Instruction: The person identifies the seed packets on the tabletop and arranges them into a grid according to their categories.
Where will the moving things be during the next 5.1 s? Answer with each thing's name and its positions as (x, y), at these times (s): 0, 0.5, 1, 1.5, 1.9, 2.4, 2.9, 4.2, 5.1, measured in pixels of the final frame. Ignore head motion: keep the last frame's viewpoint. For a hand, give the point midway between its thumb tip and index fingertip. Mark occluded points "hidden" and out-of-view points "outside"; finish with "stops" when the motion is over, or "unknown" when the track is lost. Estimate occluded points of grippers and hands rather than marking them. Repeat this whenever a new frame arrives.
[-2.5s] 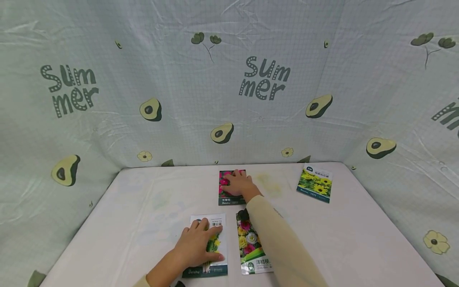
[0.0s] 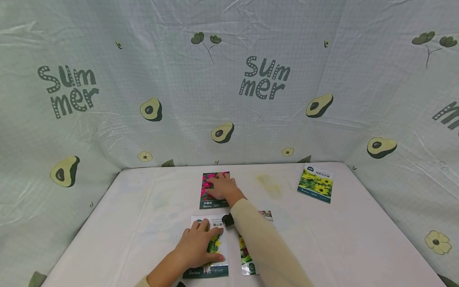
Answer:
right hand: (203, 185) (201, 185) (198, 185) (197, 186) (197, 186) (197, 186) (199, 180) (256, 172) (294, 172)

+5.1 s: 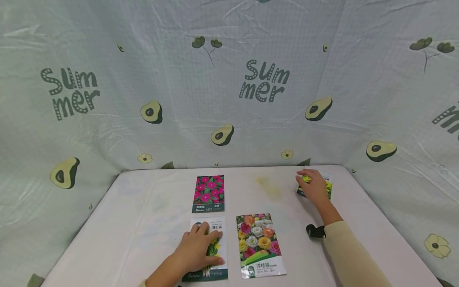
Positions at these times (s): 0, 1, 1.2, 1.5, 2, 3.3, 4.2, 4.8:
right hand: (294, 175) (302, 176) stops

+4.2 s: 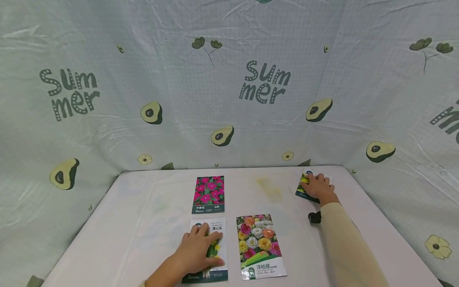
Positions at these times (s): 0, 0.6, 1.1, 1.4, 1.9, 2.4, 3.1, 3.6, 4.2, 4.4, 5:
yellow daisy seed packet: (313, 187) (312, 188) (312, 188) (312, 188) (310, 188) (308, 188) (305, 188) (303, 188) (299, 188) (298, 188) (295, 188)
right hand: (302, 180) (301, 180) (301, 180) (301, 180) (300, 180) (297, 181) (292, 182) (290, 182) (287, 182) (286, 182) (282, 182)

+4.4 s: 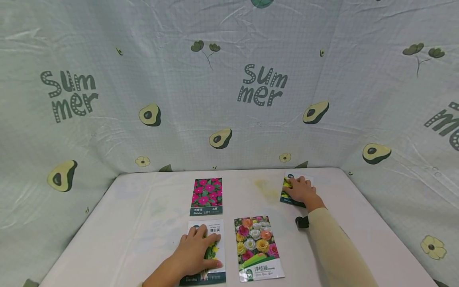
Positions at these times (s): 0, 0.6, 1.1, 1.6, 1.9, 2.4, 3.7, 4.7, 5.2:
yellow daisy seed packet: (296, 190) (293, 190) (290, 190) (287, 190) (285, 190) (282, 190) hidden (272, 190) (270, 190)
right hand: (284, 184) (280, 184) (277, 184) (274, 185) (271, 185) (268, 185) unknown

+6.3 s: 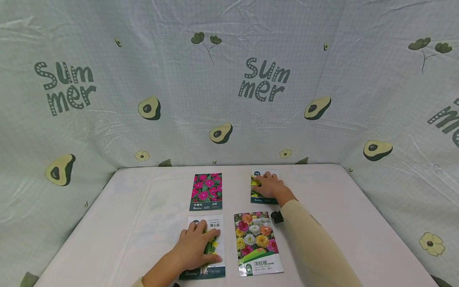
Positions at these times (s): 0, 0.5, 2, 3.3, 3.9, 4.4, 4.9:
yellow daisy seed packet: (265, 187) (263, 187) (255, 188) (249, 190) (247, 190) stops
right hand: (251, 182) (249, 183) (241, 185) (234, 187) (232, 187) stops

